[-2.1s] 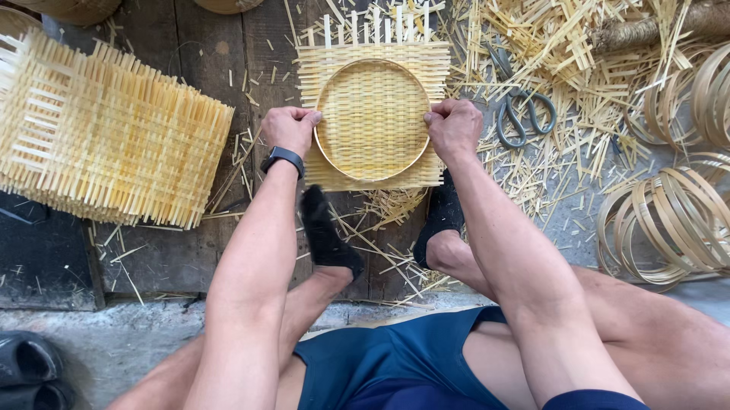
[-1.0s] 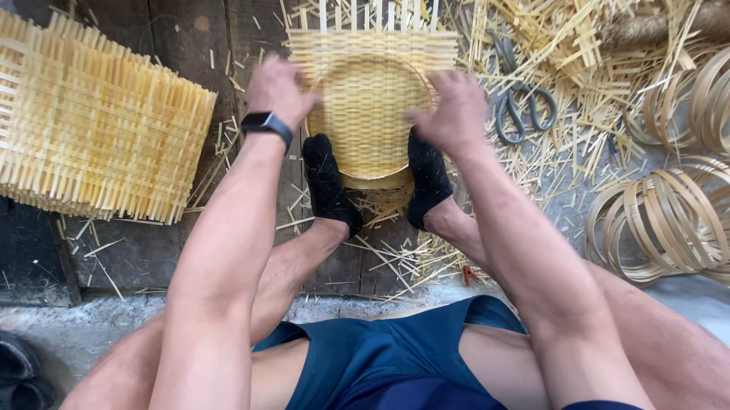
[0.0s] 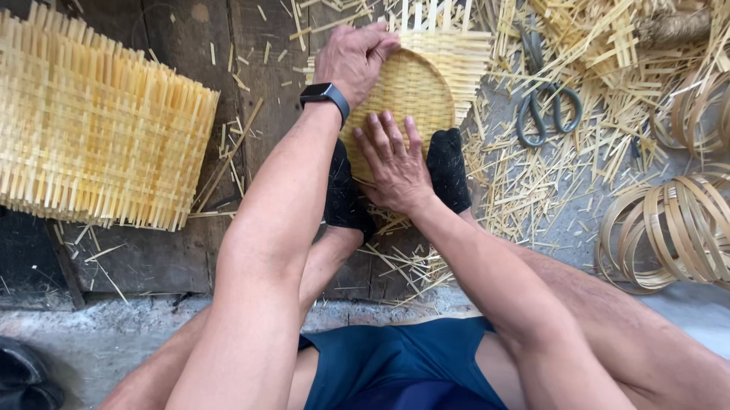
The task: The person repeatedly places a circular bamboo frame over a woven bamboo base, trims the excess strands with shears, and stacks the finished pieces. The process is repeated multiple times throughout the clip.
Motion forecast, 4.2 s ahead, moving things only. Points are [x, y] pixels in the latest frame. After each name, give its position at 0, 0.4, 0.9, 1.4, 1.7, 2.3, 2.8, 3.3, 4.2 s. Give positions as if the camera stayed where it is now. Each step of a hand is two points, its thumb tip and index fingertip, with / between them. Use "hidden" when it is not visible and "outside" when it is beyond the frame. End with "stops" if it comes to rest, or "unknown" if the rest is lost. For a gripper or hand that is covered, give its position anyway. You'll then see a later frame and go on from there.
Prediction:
thin bamboo hoop: [394, 114] [389, 122] [385, 127] [371, 130] [369, 138] [386, 125] [383, 121] [372, 136] [379, 137]
woven bamboo mat: [394, 110] [389, 120] [386, 126] [372, 128] [369, 137] [386, 124] [386, 122] [376, 139] [382, 136]
large metal shears: [543, 91] [543, 91] [543, 91] [543, 91] [543, 91] [543, 91] [543, 91] [530, 128] [469, 158]
left hand: [396, 42]/[394, 37] [392, 44]/[385, 58] [385, 46]/[362, 65] [306, 68]/[297, 59] [316, 96]/[313, 105] [375, 43]/[360, 71] [393, 73]/[366, 54] [341, 171]/[354, 157] [394, 178]/[399, 103]
right hand: [365, 185]/[360, 128] [416, 50]/[413, 49] [423, 59]/[416, 98] [324, 59]/[340, 65] [315, 72]/[341, 75] [365, 180]/[349, 131] [385, 192]/[366, 126] [530, 161]/[544, 142] [467, 178]/[491, 163]

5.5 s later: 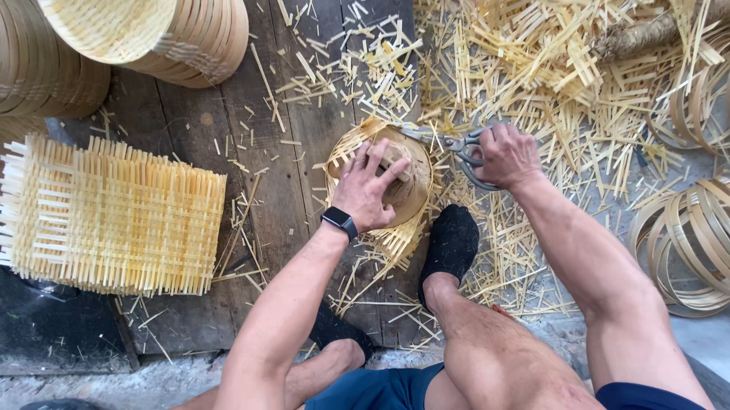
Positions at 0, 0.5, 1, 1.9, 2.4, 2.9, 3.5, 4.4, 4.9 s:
thin bamboo hoop: [380, 178] [378, 181] [380, 179] [377, 181] [375, 185] [370, 185] [377, 185] [372, 192] [375, 194]
woven bamboo mat: [380, 178] [378, 181] [380, 179] [377, 181] [375, 185] [370, 185] [377, 185] [372, 192] [375, 194]
round wooden mold with feet: [382, 177] [380, 177] [381, 179] [377, 180] [376, 183] [371, 183] [377, 185] [373, 192] [373, 198]
large metal shears: [454, 146] [447, 143] [437, 137] [432, 142] [457, 150] [450, 143] [425, 137] [480, 106] [519, 109]
left hand: [385, 206]/[408, 157] [411, 186]/[369, 148] [405, 205]/[398, 161] [407, 195]/[373, 143] [392, 220]/[402, 167] [409, 190]/[366, 150] [402, 210]/[400, 160] [383, 228]/[403, 192] [373, 148]/[364, 135]
right hand: [475, 145]/[491, 138] [463, 150]/[483, 137] [459, 149]/[478, 134] [459, 139]/[468, 132] [465, 149]/[485, 143] [469, 140]/[478, 133] [451, 158]/[472, 127] [479, 112]/[496, 120] [436, 192]/[439, 188]

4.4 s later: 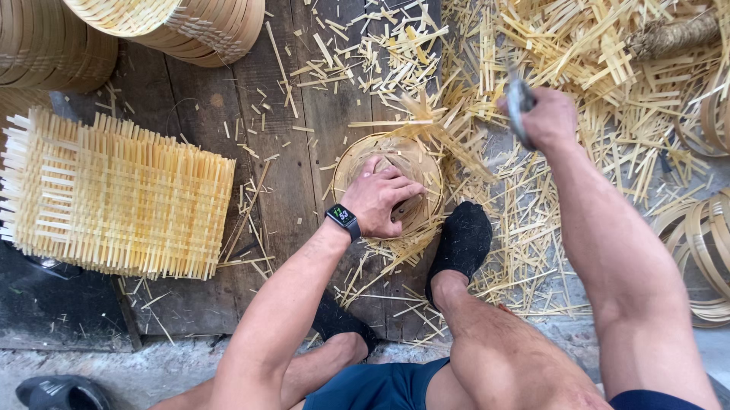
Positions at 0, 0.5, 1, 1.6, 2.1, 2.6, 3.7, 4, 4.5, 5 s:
thin bamboo hoop: [388, 187] [387, 188] [395, 190] [390, 184] [398, 161] [383, 153] [379, 150] [357, 150] [355, 99] outside
woven bamboo mat: [388, 187] [387, 188] [395, 190] [390, 184] [398, 161] [383, 153] [379, 150] [357, 150] [355, 99] outside
round wooden mold with feet: [389, 187] [388, 192] [398, 193] [389, 185] [398, 161] [395, 157] [465, 168] [545, 156] [537, 173] [532, 179]
large metal shears: [517, 105] [547, 117] stops
left hand: [397, 224]/[421, 188] [391, 141]/[382, 127] [414, 141]/[402, 134] [348, 160]/[339, 157] [365, 194]/[370, 194] [350, 179]/[345, 164] [323, 133]/[343, 141] [315, 125]/[306, 126] [343, 170]/[358, 153] [159, 4]/outside
right hand: [504, 109]/[521, 119] [452, 190]/[456, 185] [440, 176]/[446, 179] [436, 184]/[442, 186] [435, 186]/[433, 194] [452, 165]/[485, 130] [490, 169]/[459, 155] [526, 175]/[591, 159] [521, 180]/[583, 170] [517, 185]/[575, 172]

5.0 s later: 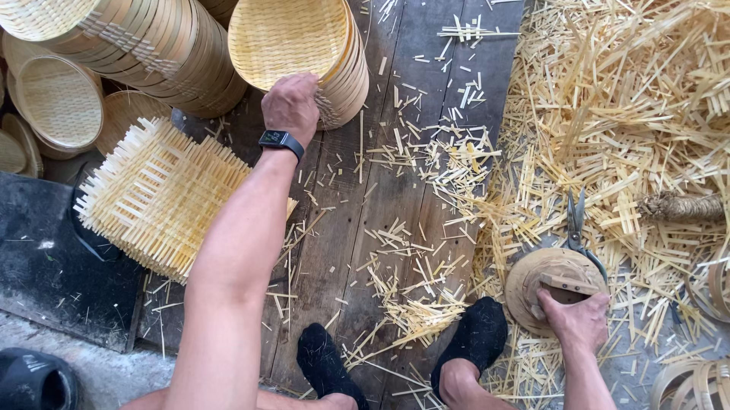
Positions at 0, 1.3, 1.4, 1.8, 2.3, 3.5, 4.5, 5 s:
thin bamboo hoop: [289, 38] [309, 64] stops
woven bamboo mat: [289, 38] [309, 64] stops
round wooden mold with feet: [555, 292] [417, 232] [417, 232] [417, 232] [417, 232] hidden hidden hidden
woven bamboo mat: [182, 199] [182, 199] [182, 199] [182, 195] [292, 182] [421, 208] [450, 222] [450, 222]
bunch of thin bamboo hoops: [713, 279] [713, 279] [713, 279] [713, 279] [713, 279] [713, 279] [713, 279] outside
left hand: [305, 80]/[316, 75] [285, 237]/[258, 203] [248, 243]/[222, 211] [253, 257]/[223, 221] [327, 277]/[331, 251] [354, 217]/[351, 204] [323, 192]/[295, 178] unknown
right hand: [539, 295]/[597, 300] [471, 272]/[461, 271] [470, 274]/[461, 273] [466, 272]/[460, 271] [497, 264]/[472, 258] [469, 243]/[476, 239] [726, 310]/outside [709, 278]/[723, 293]

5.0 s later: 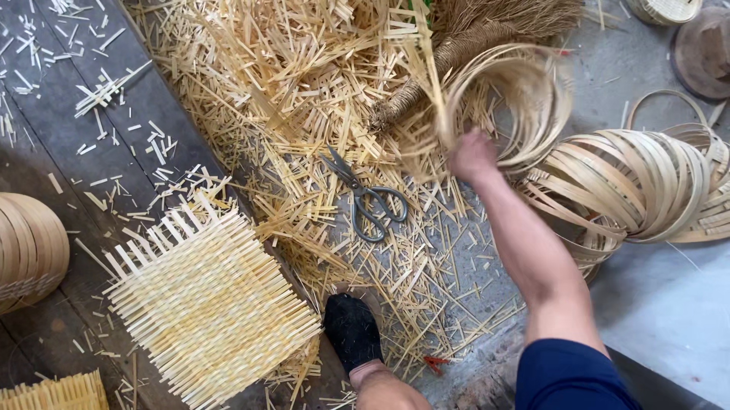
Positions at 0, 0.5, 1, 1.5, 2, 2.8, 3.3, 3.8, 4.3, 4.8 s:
thin bamboo hoop: hidden hidden [477, 211] [298, 408] [240, 361] [224, 332] [256, 287] [253, 279] [267, 278] [263, 289]
bunch of thin bamboo hoops: [505, 108] [461, 171] [479, 190] [478, 164] stops
right hand: [450, 154]/[468, 153] [447, 221]/[450, 214] [491, 240]/[492, 236] [328, 371]/[320, 365] [259, 282]/[299, 319] [273, 272]/[287, 287] [295, 256]/[294, 245] [292, 251]/[291, 242] [303, 247]/[305, 239] [284, 284]/[281, 250]

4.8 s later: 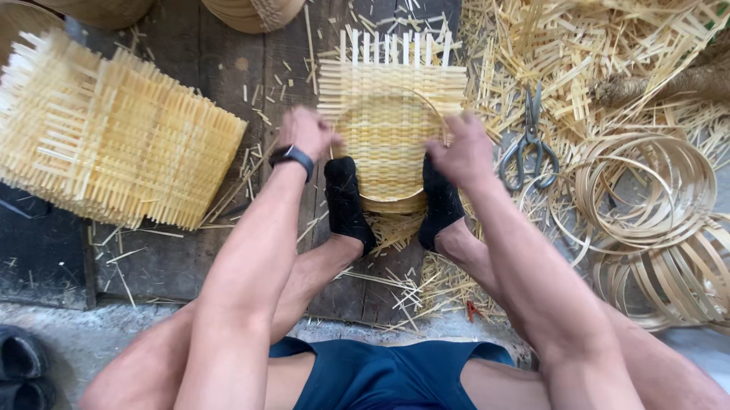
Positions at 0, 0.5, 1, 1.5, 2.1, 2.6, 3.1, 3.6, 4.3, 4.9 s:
round wooden mold with feet: hidden hidden hidden hidden hidden [429, 126] [408, 132] [389, 142] [391, 149] [385, 147]
large metal shears: [530, 142] [530, 142] [530, 142] [530, 142] [530, 142] [530, 142] [530, 142] [523, 147] [569, 140] [481, 197]
woven bamboo mat: [389, 134] [395, 127] [401, 121] [391, 140] [393, 150] [434, 119] [421, 132] [398, 138] [396, 150] [389, 148]
thin bamboo hoop: [388, 145] [392, 135] [394, 135] [389, 147] [391, 154] [417, 122] [406, 132] [389, 145] [391, 151] [383, 150]
left hand: [340, 127]/[329, 125] [384, 73]/[385, 74] [388, 72]/[390, 70] [390, 84]/[378, 103] [392, 86]/[384, 101] [420, 119]/[402, 97] [382, 153]/[379, 136] [415, 170]/[395, 109] [421, 178]/[398, 129] [419, 163]/[385, 124]
right hand: [418, 153]/[438, 122] [357, 193]/[362, 146] [386, 142]/[383, 113] [415, 89]/[411, 94] [433, 88]/[426, 120] [537, 243]/[568, 212] [676, 251]/[682, 241] [506, 184]/[538, 166] [499, 172]/[504, 169] [464, 207]/[487, 208]

